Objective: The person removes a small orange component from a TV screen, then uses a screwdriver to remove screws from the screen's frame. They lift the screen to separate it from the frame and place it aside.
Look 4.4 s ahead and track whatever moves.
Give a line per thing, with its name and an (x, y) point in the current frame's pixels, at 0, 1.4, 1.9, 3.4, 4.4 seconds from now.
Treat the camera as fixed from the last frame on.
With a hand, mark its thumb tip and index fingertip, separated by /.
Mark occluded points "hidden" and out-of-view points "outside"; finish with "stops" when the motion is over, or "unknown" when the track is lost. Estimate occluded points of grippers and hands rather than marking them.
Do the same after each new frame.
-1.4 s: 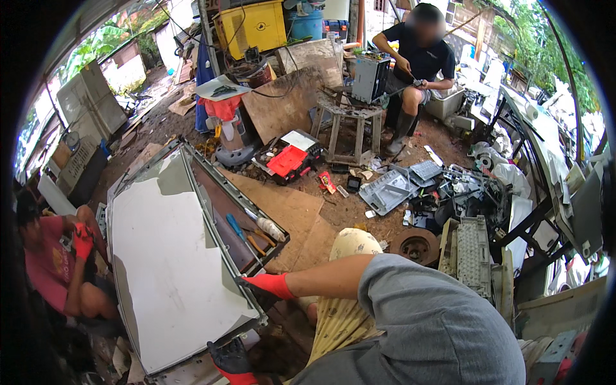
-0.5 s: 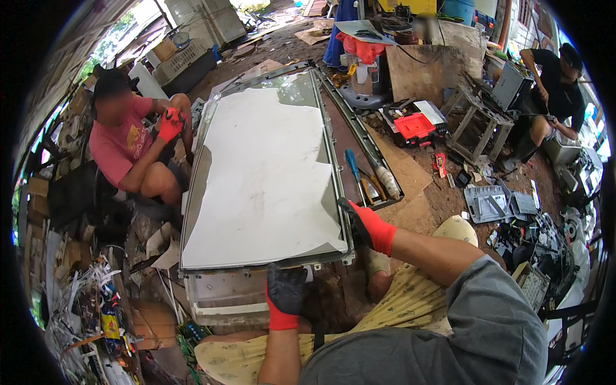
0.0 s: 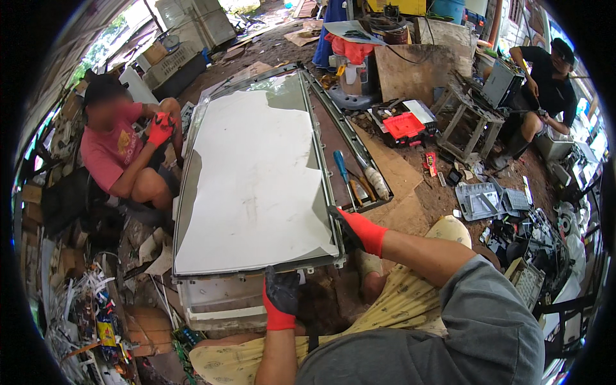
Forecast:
metal-backed TV screen panel with white sheet: (252, 169) (265, 172) (263, 175) (262, 168) (241, 187)
left hand: (266, 273)/(277, 263) (263, 273)/(274, 264) (252, 303)/(257, 297) (163, 262)/(161, 256) (163, 267)/(164, 266)
right hand: (333, 208)/(331, 227) (334, 211)/(333, 230) (343, 204)/(344, 213) (358, 229)/(355, 222) (355, 210)/(355, 222)

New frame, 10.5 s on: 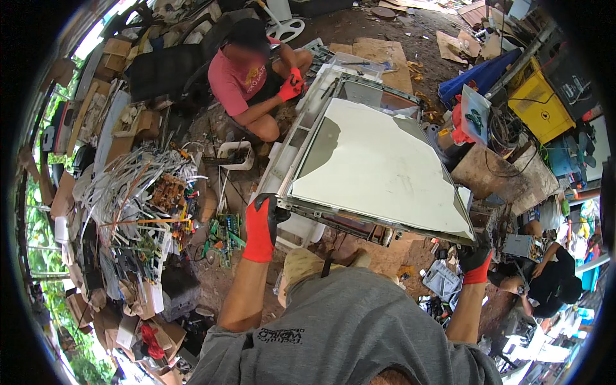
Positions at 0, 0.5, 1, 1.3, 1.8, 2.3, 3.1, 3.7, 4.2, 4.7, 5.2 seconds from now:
metal-backed TV screen panel with white sheet: (377, 160) (395, 169) (397, 174) (400, 167) (414, 141) (425, 87) (419, 66) (413, 62) (413, 49) (419, 41) (427, 43)
left hand: (270, 197)/(276, 197) (265, 209)/(271, 214) (256, 212)/(258, 215) (238, 191)/(243, 195) (229, 114)/(234, 120) (257, 23)/(261, 27) (257, 9)/(270, 6) (276, 7)/(277, 0) (262, 4)/outside (305, 5)/(294, 6) (321, 13)/(304, 7)
right hand: (479, 237)/(473, 228) (477, 237)/(467, 232) (469, 242)/(457, 236) (474, 235)/(464, 229) (507, 190)/(492, 181) (537, 144)/(522, 129) (528, 99)/(515, 101) (533, 95)/(531, 100) (517, 82)/(521, 74) (510, 67)/(516, 60) (513, 88)/(515, 75)

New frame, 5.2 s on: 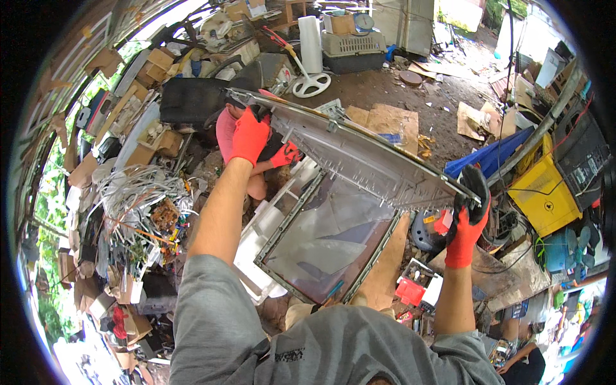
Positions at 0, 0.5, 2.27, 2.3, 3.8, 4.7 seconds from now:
metal-backed TV screen panel with white sheet: (351, 154) (325, 151) (284, 150) (279, 147) (292, 135) (301, 139)
left hand: (266, 116)/(255, 107) (237, 104)/(231, 98) (232, 160)/(244, 146) (236, 157)/(249, 143) (311, 171)/(299, 123) (290, 194)/(285, 166)
right hand: (461, 203)/(476, 183) (421, 174)/(429, 151) (272, 234)/(280, 189) (277, 233)/(283, 188) (344, 200)/(340, 173) (335, 218)/(334, 185)

